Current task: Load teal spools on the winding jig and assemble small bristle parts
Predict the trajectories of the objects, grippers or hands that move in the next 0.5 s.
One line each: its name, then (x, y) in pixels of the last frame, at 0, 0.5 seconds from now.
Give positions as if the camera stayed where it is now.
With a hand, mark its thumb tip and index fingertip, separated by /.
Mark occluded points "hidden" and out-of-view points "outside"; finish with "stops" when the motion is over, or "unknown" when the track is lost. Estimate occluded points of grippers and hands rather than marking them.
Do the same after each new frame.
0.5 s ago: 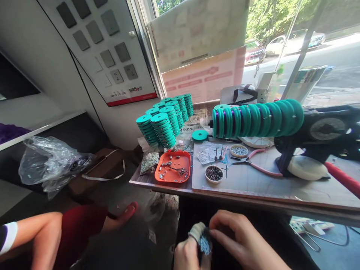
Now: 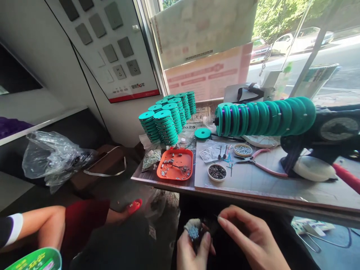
right hand: (218, 218)/(218, 225) (208, 224)/(211, 234)

